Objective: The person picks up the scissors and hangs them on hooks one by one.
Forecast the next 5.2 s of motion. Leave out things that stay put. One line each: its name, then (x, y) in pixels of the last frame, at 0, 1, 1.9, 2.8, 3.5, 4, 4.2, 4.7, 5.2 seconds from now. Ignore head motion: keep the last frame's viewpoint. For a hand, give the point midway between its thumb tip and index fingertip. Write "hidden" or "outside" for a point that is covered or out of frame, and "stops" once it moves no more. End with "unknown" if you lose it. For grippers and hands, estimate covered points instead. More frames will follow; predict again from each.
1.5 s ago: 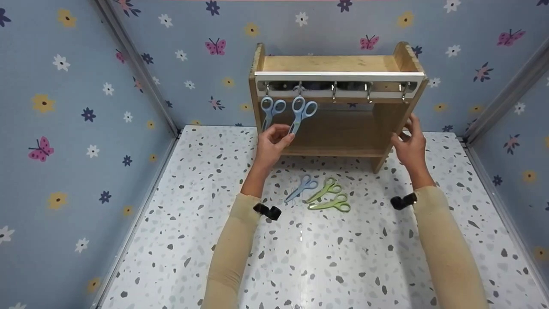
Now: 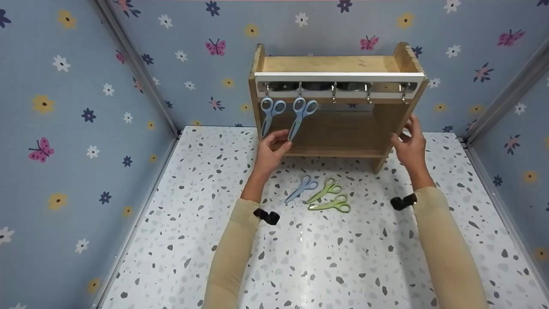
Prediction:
left hand: (284, 134) (282, 138) (280, 147) (283, 160) (284, 168) (285, 172) (285, 174) (286, 179) (289, 184)

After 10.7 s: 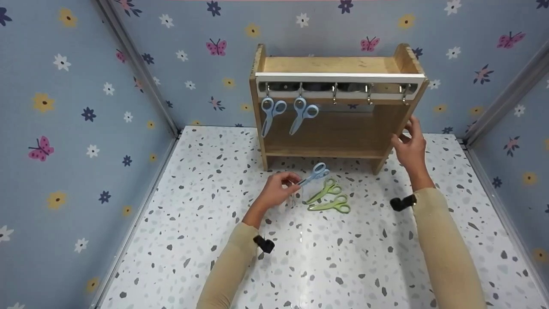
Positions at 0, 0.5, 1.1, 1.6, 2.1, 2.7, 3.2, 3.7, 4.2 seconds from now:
light blue scissors: (312, 176) (312, 170) (313, 163) (316, 157) (321, 150) (324, 141) (325, 135) (327, 129) (329, 125)
left hand: (294, 180) (295, 174) (296, 169) (299, 163) (303, 159) (307, 150) (308, 145) (310, 141) (311, 137)

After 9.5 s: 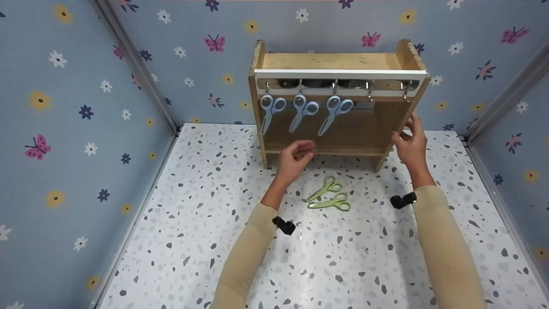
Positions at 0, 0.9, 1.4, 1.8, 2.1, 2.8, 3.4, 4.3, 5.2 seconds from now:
left hand: (307, 145) (305, 154) (305, 160) (305, 163) (307, 168) (309, 177) (309, 183) (311, 185) (310, 189)

